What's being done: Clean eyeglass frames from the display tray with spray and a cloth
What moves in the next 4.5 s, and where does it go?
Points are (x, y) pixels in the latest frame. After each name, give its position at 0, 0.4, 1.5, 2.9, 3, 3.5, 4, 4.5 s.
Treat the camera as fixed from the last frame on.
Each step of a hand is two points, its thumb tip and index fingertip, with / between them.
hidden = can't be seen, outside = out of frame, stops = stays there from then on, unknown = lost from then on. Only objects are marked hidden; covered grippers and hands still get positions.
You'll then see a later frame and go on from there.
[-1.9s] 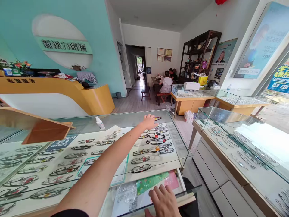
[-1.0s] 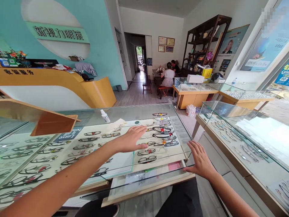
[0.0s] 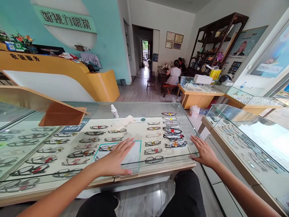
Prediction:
thin-rimmed eyeglasses: (176, 145) (176, 145) (176, 145) (176, 145) (176, 145) (175, 141) (164, 115) (146, 109)
left hand: (131, 168)/(137, 143) (162, 124)/(161, 127) (163, 129)/(162, 128) (161, 125)/(161, 128) (161, 125)/(161, 128) (160, 124)/(160, 127) (155, 116)/(155, 123) (147, 111)/(148, 114)
right hand: (189, 156)/(190, 138) (190, 161)/(190, 138) (179, 114)/(181, 119) (174, 131)/(172, 130) (174, 133)/(173, 131) (176, 139)/(175, 139) (166, 117)/(166, 118) (154, 106)/(152, 107)

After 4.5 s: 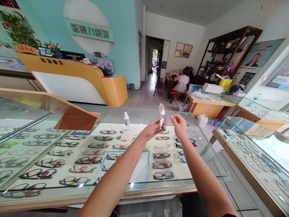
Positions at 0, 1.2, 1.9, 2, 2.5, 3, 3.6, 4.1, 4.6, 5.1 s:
thin-rimmed eyeglasses: (163, 119) (168, 121) (169, 119) (167, 119) (161, 119) (168, 121) (169, 121) (166, 124) (163, 127) (162, 128)
small white spray bottle: (127, 119) (127, 119) (127, 119) (127, 119) (127, 119) (126, 120) (151, 116) (152, 122) (153, 125) (155, 128)
left hand: (165, 123)/(164, 125) (165, 122)/(164, 125) (160, 118)/(161, 122) (160, 117)/(162, 121) (150, 112)/(154, 112) (130, 117)/(121, 114) (155, 115)/(150, 113) (153, 118)/(155, 120) (153, 119)/(155, 125) (158, 123)/(156, 129)
right hand: (172, 117)/(169, 118) (172, 121)/(169, 122) (172, 121)/(171, 122) (169, 123)/(168, 124) (165, 128)/(166, 130) (171, 122)/(172, 125) (168, 124)/(169, 126) (165, 125)/(166, 127) (162, 128)/(164, 130) (162, 129)/(163, 131)

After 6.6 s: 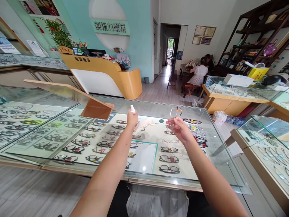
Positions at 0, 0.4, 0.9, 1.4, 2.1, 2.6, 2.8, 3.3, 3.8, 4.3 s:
thin-rimmed eyeglasses: (174, 119) (177, 118) (176, 118) (175, 118) (174, 118) (174, 118) (174, 118) (174, 120) (171, 123) (167, 124)
cream cleaning cloth: (144, 124) (144, 124) (152, 120) (149, 114) (153, 121) (153, 123) (156, 124) (166, 113) (173, 113) (170, 115)
left hand: (137, 112)/(135, 110) (137, 112)/(131, 108) (155, 122)/(149, 121) (146, 112)/(144, 114) (151, 113)/(150, 113) (151, 118)/(147, 118) (151, 115)/(143, 118) (154, 112)/(149, 114) (165, 116)/(160, 118) (167, 117)/(165, 115)
right hand: (174, 119)/(176, 123) (178, 117)/(179, 120) (176, 118)/(177, 121) (175, 118)/(176, 122) (174, 119)/(176, 122) (174, 118)/(175, 122) (174, 119)/(175, 122) (173, 119)/(174, 123) (168, 121)/(169, 125) (167, 123)/(168, 127)

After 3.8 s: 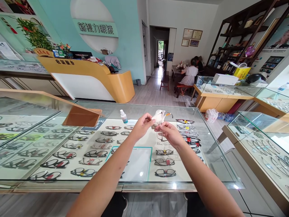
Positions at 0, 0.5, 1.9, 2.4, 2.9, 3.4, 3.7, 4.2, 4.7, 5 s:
cream cleaning cloth: (158, 118) (155, 120) (156, 121) (153, 123) (157, 121) stops
left hand: (156, 119)/(152, 122) (158, 120)/(156, 118) (157, 121)/(158, 120) (156, 123)/(156, 120) (160, 125)/(159, 121) (158, 124)/(158, 121) (156, 120)/(156, 126) (161, 124)/(159, 123) (159, 123)/(158, 124) (156, 121)/(159, 124)
right hand: (160, 125)/(161, 128) (159, 127)/(160, 130) (159, 126)/(158, 129) (159, 127)/(160, 130) (158, 127)/(155, 129) (159, 127)/(156, 129) stops

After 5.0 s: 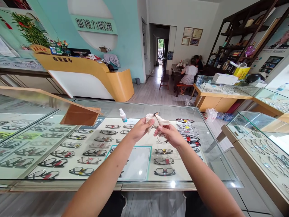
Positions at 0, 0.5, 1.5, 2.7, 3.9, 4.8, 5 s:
thin-rimmed eyeglasses: (160, 128) (160, 128) (160, 127) (161, 125) (170, 116) (166, 118) (165, 118)
cream cleaning cloth: (155, 121) (155, 122) (156, 120) (156, 119) (163, 128) stops
left hand: (156, 121)/(158, 123) (155, 118)/(158, 126) (156, 122)/(158, 124) (157, 122)/(158, 122) (160, 124)/(162, 130) (163, 125)/(165, 124) (163, 124)/(164, 121)
right hand: (158, 127)/(157, 131) (158, 128)/(156, 130) (159, 126)/(159, 130) (160, 125)/(159, 128) (172, 116)/(171, 119) (167, 118)/(166, 121) (167, 119)/(165, 122)

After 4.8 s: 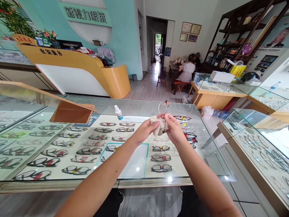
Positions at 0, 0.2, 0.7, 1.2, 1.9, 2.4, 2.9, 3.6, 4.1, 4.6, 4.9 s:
left hand: (160, 122)/(162, 122) (160, 121)/(161, 118) (160, 120)/(157, 120) (160, 120)/(161, 124) (163, 128)/(161, 127) (163, 126)/(161, 126) (158, 120)/(161, 120) (161, 123)/(162, 121) stops

